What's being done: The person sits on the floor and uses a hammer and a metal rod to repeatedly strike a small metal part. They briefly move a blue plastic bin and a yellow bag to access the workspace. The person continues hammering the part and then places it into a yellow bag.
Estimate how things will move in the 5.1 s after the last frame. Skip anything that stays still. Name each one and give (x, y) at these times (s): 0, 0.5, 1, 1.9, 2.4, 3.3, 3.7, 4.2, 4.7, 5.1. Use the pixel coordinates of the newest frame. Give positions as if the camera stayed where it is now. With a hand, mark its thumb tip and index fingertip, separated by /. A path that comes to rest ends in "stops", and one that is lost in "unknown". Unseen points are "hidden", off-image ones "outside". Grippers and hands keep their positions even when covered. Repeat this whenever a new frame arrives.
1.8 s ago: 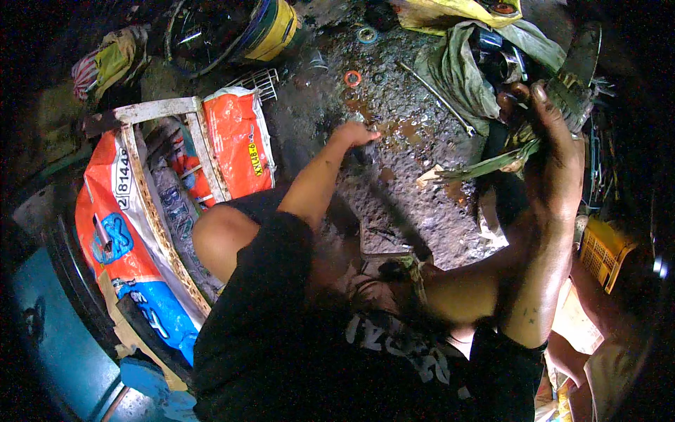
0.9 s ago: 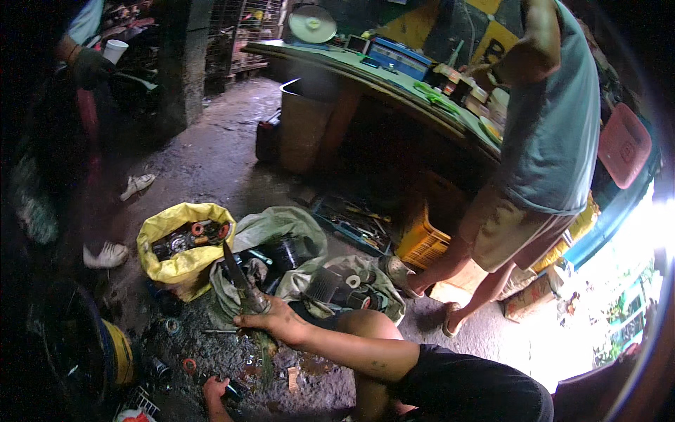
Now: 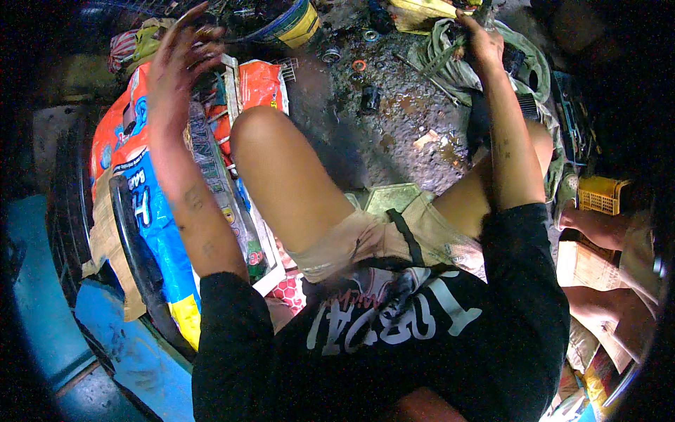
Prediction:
knife with cloth-wrapped handle: (481, 13) (493, 31) (504, 49) (457, 30) (331, 54) (362, 91) (365, 91) stops
long metal rod: (426, 79) (426, 79) (426, 79) (426, 79) (416, 64) (428, 90) (425, 104) (398, 94) (390, 95) (388, 91)
left hand: (190, 30)/(200, 13) (255, 93)/(264, 82) (347, 138)/(344, 143) (338, 123)/(335, 124) (342, 69)/(340, 68) (361, 100)/(363, 91) (359, 100)/(364, 92) (359, 94)/(364, 89) (361, 98)/(365, 90) (363, 99)/(366, 91)
right hand: (459, 13)/(462, 25) (462, 6)/(457, 15) (483, 48)/(480, 48) (435, 52)/(450, 56) (417, 66)/(424, 69) (439, 109)/(449, 114) (411, 132)/(412, 148) (388, 124)/(389, 134) (382, 128)/(386, 135) (382, 127)/(385, 133)

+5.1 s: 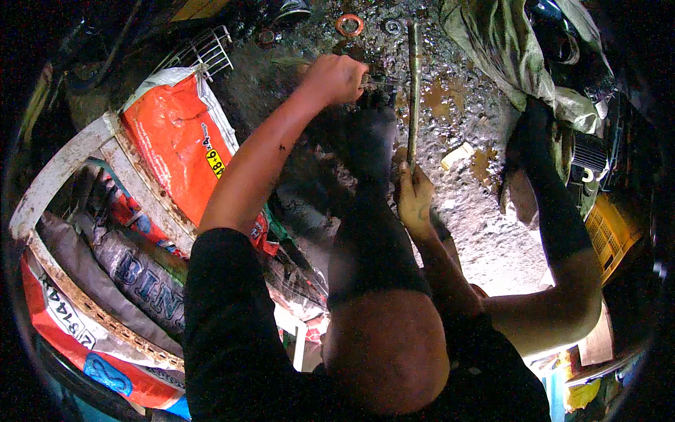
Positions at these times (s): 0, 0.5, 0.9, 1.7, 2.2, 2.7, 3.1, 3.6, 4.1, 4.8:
knife with cloth-wrapped handle: (368, 79) (365, 83) (366, 79) (342, 74) (285, 93) (284, 93) (284, 93) (284, 93) (284, 93) hidden
long metal rod: (413, 98) (409, 101) (405, 102) (444, 94) (484, 45) (480, 27) (457, 31) (469, 36) stops
small dirty blue foam piece: hidden hidden hidden hidden hidden (302, 186) (299, 199) (319, 159) (366, 79) (407, 52)
left hand: (358, 89)/(362, 71) (355, 92)/(356, 72) (356, 89)/(357, 71) (346, 94)/(333, 75) (297, 112)/(270, 100) (324, 203)/(295, 203) (330, 210)/(307, 206) (317, 205)/(297, 202) (359, 133)/(341, 99) (309, 97)/(281, 86)
right hand: (402, 163)/(402, 159) (400, 167)/(398, 166) (398, 167)/(403, 154) (422, 162)/(411, 159) (485, 89)/(491, 90) (506, 78)/(515, 70) (488, 78)/(498, 74) (360, 129)/(363, 123) (355, 104)/(354, 79) (483, 87)/(447, 79)

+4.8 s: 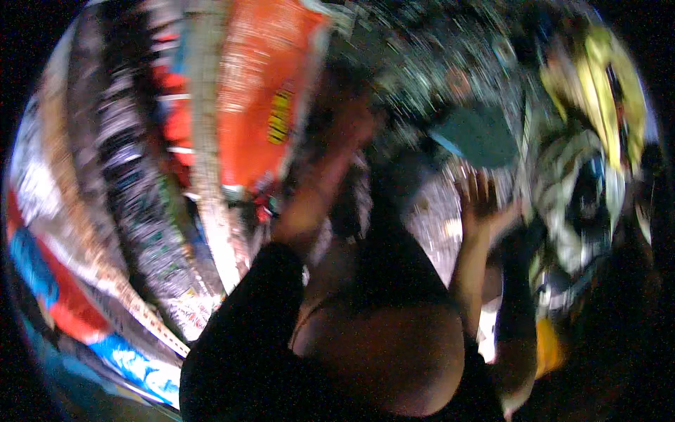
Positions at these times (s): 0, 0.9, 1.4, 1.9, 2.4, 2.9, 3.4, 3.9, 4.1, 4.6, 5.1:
knife with cloth-wrapped handle: hidden hidden hidden hidden hidden hidden hidden hidden (373, 77) (366, 72) (600, 377)
large blue foam sheet: hidden outside (150, 412) (163, 414) outside outside hidden (624, 310) (593, 311) (601, 281) (633, 310)
left hand: (390, 108)/(377, 82) outside (153, 386)/(135, 378) (175, 400)/(160, 394) (185, 392)/(168, 397) outside unknown
right hand: (517, 199)/(494, 174) (584, 82)/(549, 13) (164, 405)/(144, 401) (183, 400)/(142, 391) (180, 400)/(143, 399) outside unknown

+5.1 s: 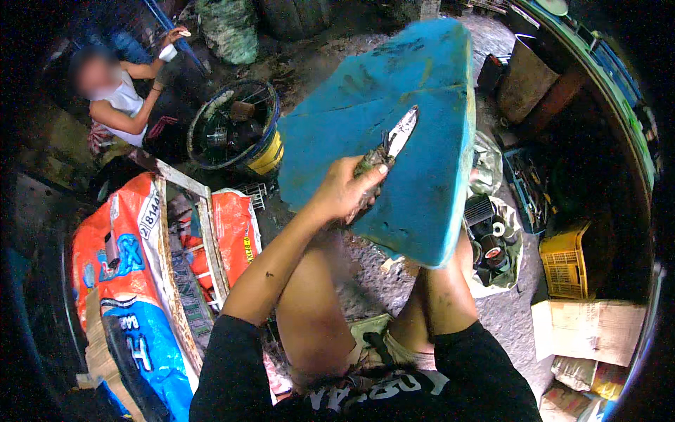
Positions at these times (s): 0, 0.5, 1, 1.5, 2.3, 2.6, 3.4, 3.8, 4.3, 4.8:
knife with cloth-wrapped handle: (388, 150) (398, 173) (411, 200) (403, 153) (434, 139) (409, 157) (322, 219) (282, 248) (338, 136) (392, 136)
large blue foam sheet: (385, 132) (352, 130) (362, 147) (451, 145) (426, 129) (385, 134) hidden hidden hidden hidden
yellow sack of metal parts: (376, 121) (376, 121) (376, 121) (376, 121) (376, 121) (376, 121) (376, 121) (376, 121) (376, 121) (389, 106)
left hand: (383, 172)/(375, 184) (407, 178)/(398, 186) (409, 212)/(394, 234) (394, 169)/(393, 184) (412, 174)/(409, 138) (407, 181)/(398, 177) (278, 261)/(275, 241) (291, 259)/(302, 244) (342, 162)/(340, 143) (383, 140)/(386, 135)
right hand: (419, 177)/(412, 168) (425, 152)/(413, 153) (449, 151)/(439, 145) (481, 149)/(468, 142) (459, 161)/(448, 156) (436, 147)/(430, 151) unknown

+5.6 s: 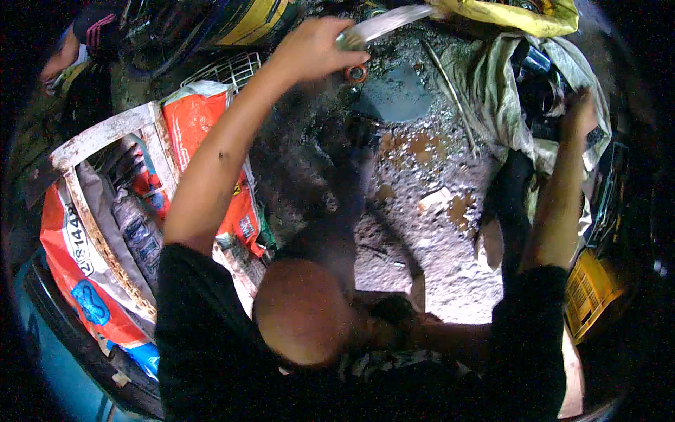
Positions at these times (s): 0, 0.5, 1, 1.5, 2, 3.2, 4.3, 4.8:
knife with cloth-wrapped handle: (361, 34) (349, 129) (372, 111) (333, 103) (312, 157) (322, 170) (347, 132) (350, 125)
long metal rod: (451, 97) (455, 98) (452, 93) (449, 94) (449, 94) (449, 94) (468, 88) (474, 89)
small dirty blue foam piece: (395, 95) (395, 95) (395, 95) (393, 94) (400, 86) (297, 94) (264, 97) (264, 97)
left hand: (362, 60)/(358, 32) (336, 139)/(339, 120) (371, 127)/(370, 116) (345, 116)/(345, 107) (326, 162)/(327, 155) (329, 180)/(326, 172) (339, 138)/(340, 121) (339, 128)/(336, 122)
right hand: (569, 83)/(572, 87) (480, 147)/(485, 148) (478, 146)/(485, 142) (417, 122)/(418, 113) (404, 102)/(404, 93) (321, 95)/(315, 78) (480, 133)/(488, 131) (471, 134)/(484, 137)

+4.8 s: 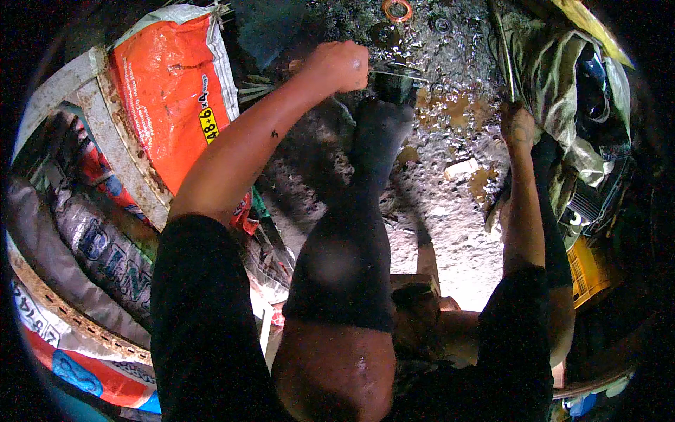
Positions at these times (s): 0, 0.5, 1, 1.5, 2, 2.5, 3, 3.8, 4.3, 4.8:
long metal rod: (506, 58) (423, 86) (458, 87) (473, 73) (554, 109) (477, 84) (457, 101) (494, 93) (542, 108) (471, 104)
left hand: (358, 73)/(353, 65) (362, 75)/(357, 64) (364, 69)/(361, 63) (364, 70)/(361, 62) (364, 72)/(358, 67) (362, 66)/(359, 60) (356, 77)/(353, 67) (357, 71)/(352, 64) (360, 70)/(353, 62) (346, 82)/(345, 72)
right hand: (500, 104)/(510, 109) (417, 154)/(411, 161) (425, 164)/(414, 160) (427, 156)/(418, 159) (446, 171)/(426, 165) (447, 148)/(432, 165) (435, 160)/(422, 165) (430, 168)/(413, 167) (454, 169)/(435, 164) (440, 156)/(426, 164)

